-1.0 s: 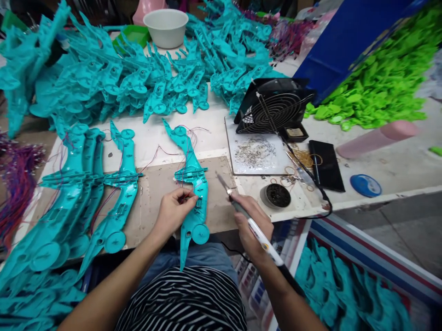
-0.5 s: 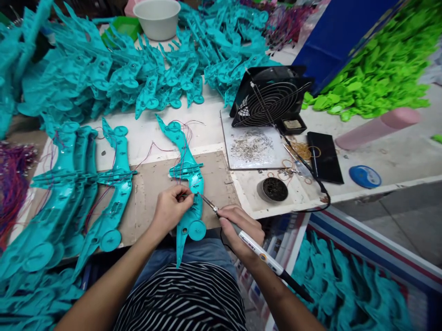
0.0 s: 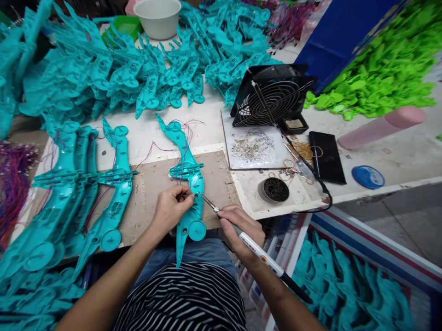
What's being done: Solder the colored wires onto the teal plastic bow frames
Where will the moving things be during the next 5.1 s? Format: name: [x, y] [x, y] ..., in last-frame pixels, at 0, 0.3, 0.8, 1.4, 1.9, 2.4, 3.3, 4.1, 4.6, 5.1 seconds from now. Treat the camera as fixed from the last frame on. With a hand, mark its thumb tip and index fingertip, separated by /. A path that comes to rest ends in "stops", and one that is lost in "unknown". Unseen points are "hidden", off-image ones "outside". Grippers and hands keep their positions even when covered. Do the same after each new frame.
white soldering iron: [250, 243] [255, 238] [230, 196] [220, 213] [215, 224] [251, 257] [247, 253] [256, 251] [225, 234] [220, 213]
left hand: [192, 196]/[192, 198] [193, 195]/[192, 199] [192, 196]/[193, 199] [186, 203]/[186, 190] [188, 208]/[189, 211] [186, 205]/[188, 210] [186, 204]/[188, 208] [186, 204]/[187, 209] [185, 204]/[185, 209] [177, 197]/[161, 181]
right hand: [221, 218]/[214, 216] [229, 216]/[222, 209] [207, 185]/[208, 168] [199, 199]/[195, 187] [195, 208]/[188, 198] [221, 230]/[211, 228] [219, 231]/[210, 231] [229, 229]/[219, 222] [206, 215]/[203, 200] [202, 199]/[200, 184]

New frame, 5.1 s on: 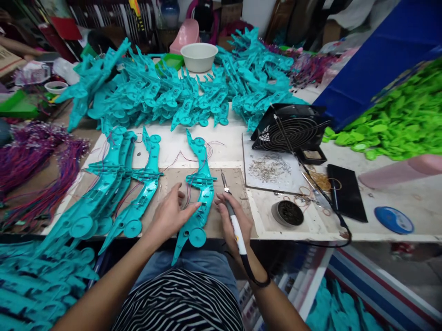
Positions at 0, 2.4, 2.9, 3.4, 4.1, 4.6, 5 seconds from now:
white soldering iron: [235, 223] hidden [103, 210] outside outside outside outside
stack of teal bow frames: [110, 177] [92, 180] outside hidden outside outside outside
left hand: [196, 202]/[183, 185] [85, 183]/[102, 175] outside/[47, 210] unknown

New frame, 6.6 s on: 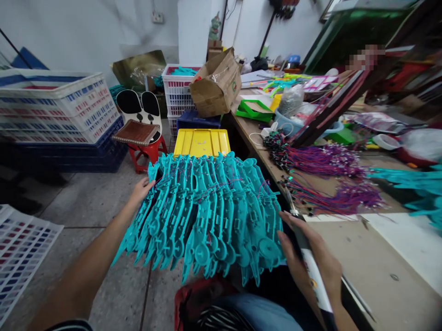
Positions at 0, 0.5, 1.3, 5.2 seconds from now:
white soldering iron: [309, 262] [321, 267] [332, 273] hidden
right hand: [276, 231]/[284, 213] [289, 240]/[298, 222] [298, 246]/[308, 228] unknown

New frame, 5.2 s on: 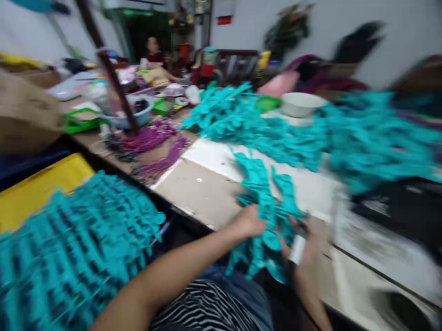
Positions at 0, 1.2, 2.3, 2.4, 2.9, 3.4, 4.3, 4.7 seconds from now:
white soldering iron: [298, 246] [283, 237] [256, 218] [257, 219] [261, 217] [304, 232] [300, 237] [308, 231]
teal plastic bow frame: [254, 200] [238, 179] [233, 183] [233, 183] [233, 183] [233, 183] [245, 187] [244, 183]
teal plastic bow frame: [266, 210] [267, 187] [266, 186] [267, 186] [264, 186] [267, 189] stops
teal plastic bow frame: [285, 210] [280, 206] [288, 209] [288, 209] [288, 209] [285, 209] [292, 204] [292, 204]
teal plastic bow frame: [293, 215] [315, 224] [326, 224] [326, 224] [326, 224] [321, 224] [328, 226] [320, 215]
teal plastic bow frame: hidden hidden hidden [244, 111] [207, 157] [205, 172] [221, 177] [222, 174]
left hand: [274, 225]/[273, 218] [232, 199]/[236, 195] [258, 120]/[254, 119] [255, 118]/[251, 119] [176, 177]/[173, 172] [184, 186]/[183, 179] [237, 208]/[236, 195] [239, 208]/[234, 193]
right hand: [273, 228]/[287, 216] [272, 233]/[271, 212] [242, 221]/[244, 200] [242, 221]/[244, 200] [245, 212]/[249, 195] [285, 219]/[292, 208] [290, 222]/[301, 215] [290, 215]/[303, 210]

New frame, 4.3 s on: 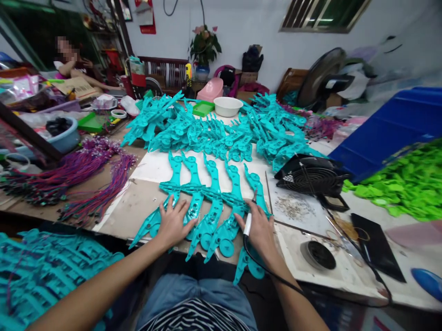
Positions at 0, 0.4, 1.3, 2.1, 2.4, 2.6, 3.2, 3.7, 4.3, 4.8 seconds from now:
white soldering iron: [248, 223] [251, 215] [220, 211] [220, 210] [221, 212] [221, 212] [221, 210] [221, 213] [227, 205] [220, 184]
teal plastic bow frame: [197, 193] [195, 190] [192, 184] stops
teal plastic bow frame: [216, 198] [216, 198] [206, 188] [207, 187] [209, 187] [211, 188] [212, 187] [214, 189] [215, 195] [215, 195]
thin red and blue wire: hidden hidden hidden hidden hidden [92, 186] [87, 196] [75, 147] [118, 135] [174, 180]
left hand: [194, 219]/[191, 204] [195, 218]/[189, 203] [160, 196]/[157, 184] [100, 199]/[100, 201] [88, 187]/[88, 189] [86, 181]/[81, 184] [86, 201]/[73, 204] [65, 133]/[61, 137] [113, 125]/[116, 127] [156, 177]/[159, 181]
right hand: [238, 213]/[244, 203] [237, 207]/[245, 198] [208, 206]/[208, 193] [207, 208]/[208, 194] [209, 208]/[209, 195] [209, 207]/[209, 196] [209, 208]/[208, 195] [207, 208]/[209, 196] [214, 197]/[213, 184] [193, 186]/[194, 177]

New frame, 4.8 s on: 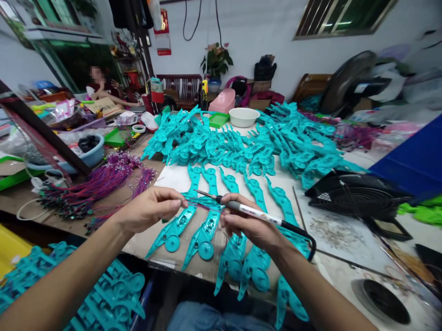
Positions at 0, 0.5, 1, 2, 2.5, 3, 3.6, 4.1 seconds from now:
white soldering iron: [252, 211] [198, 188] [197, 207] [227, 239] [224, 240] [222, 239] [232, 229] [209, 215]
thin red and blue wire: [202, 205] [179, 195] [178, 192] [178, 194] [180, 194] stops
left hand: [186, 206]/[186, 207] [176, 209]/[174, 214] [177, 215]/[180, 217] [177, 217]/[177, 218] [182, 217]/[183, 219] stops
right hand: [222, 212]/[220, 200] [191, 180]/[185, 181] [178, 204]/[180, 196] [205, 223]/[200, 221] [202, 223]/[198, 222] [201, 224]/[195, 222] [208, 213]/[204, 209] [193, 205]/[189, 195]

